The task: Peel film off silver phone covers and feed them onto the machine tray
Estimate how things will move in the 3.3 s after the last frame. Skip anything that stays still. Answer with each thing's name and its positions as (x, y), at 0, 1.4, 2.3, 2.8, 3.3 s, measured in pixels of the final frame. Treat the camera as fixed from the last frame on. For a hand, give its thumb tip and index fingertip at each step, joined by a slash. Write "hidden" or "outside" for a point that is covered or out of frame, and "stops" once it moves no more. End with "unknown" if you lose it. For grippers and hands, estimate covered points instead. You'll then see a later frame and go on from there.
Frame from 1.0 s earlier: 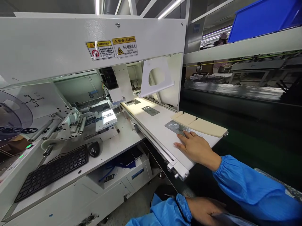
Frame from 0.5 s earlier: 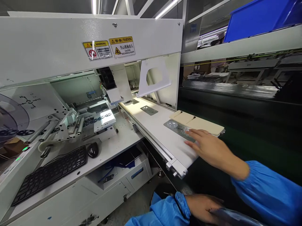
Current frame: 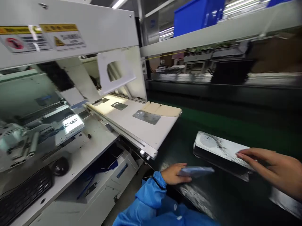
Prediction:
stack of blue-silver phone covers: (196, 171) (193, 167) (196, 160) (196, 148) (192, 158)
clear plastic sleeve: (197, 171) (193, 164) (196, 153) (197, 144) (194, 148)
left hand: (194, 184)/(193, 179) (189, 180)/(190, 168) (196, 179)/(196, 160) (194, 168)/(195, 158) (194, 176)/(200, 162)
right hand: (240, 157)/(237, 156) (208, 155)/(198, 159) (210, 146)/(205, 151) (206, 140)/(200, 133) (195, 148)/(194, 148)

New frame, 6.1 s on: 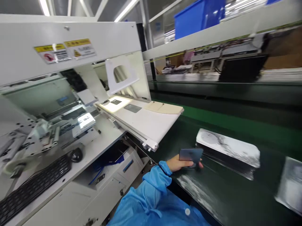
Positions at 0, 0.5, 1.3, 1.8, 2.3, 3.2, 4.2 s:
silver phone cover: (228, 147) (228, 147) (225, 144) (197, 129) (169, 115) (151, 116) (145, 114)
stack of blue-silver phone covers: (191, 157) (177, 158) (180, 160) (180, 160) (181, 161) (179, 160) (179, 158)
left hand: (193, 164)/(201, 161) (181, 163)/(189, 159) (182, 164)/(191, 161) (181, 164)/(192, 161) (181, 165)/(192, 163) (181, 166)/(186, 162) (181, 167)/(190, 165)

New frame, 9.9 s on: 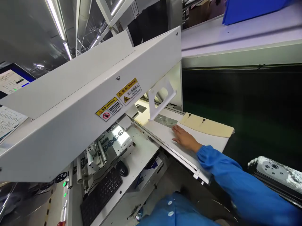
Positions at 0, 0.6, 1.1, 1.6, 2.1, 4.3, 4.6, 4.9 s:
silver phone cover: (166, 121) (170, 126) (184, 131) (184, 129) (184, 130) hidden hidden (170, 124)
right hand: (174, 137)/(173, 130) (170, 135)/(170, 130) (183, 140)/(182, 134) stops

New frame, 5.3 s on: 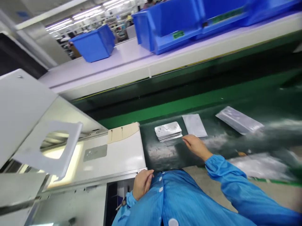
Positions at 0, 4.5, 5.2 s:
right hand: (185, 140)/(181, 140) (187, 129)/(201, 126) (200, 129)/(203, 129)

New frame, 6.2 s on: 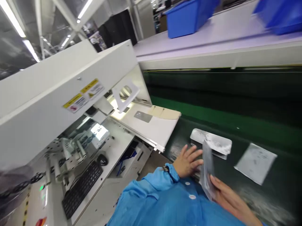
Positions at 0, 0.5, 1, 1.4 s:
plastic-wrapped pack of phone covers: (208, 169) (191, 158) (186, 156) (184, 154)
left hand: (197, 170)/(201, 161) (187, 168)/(192, 152) (183, 160)/(190, 155) (179, 156)/(186, 151)
right hand: (207, 175)/(205, 178) (191, 165)/(195, 152) (189, 155)/(184, 153) (186, 150)/(187, 151)

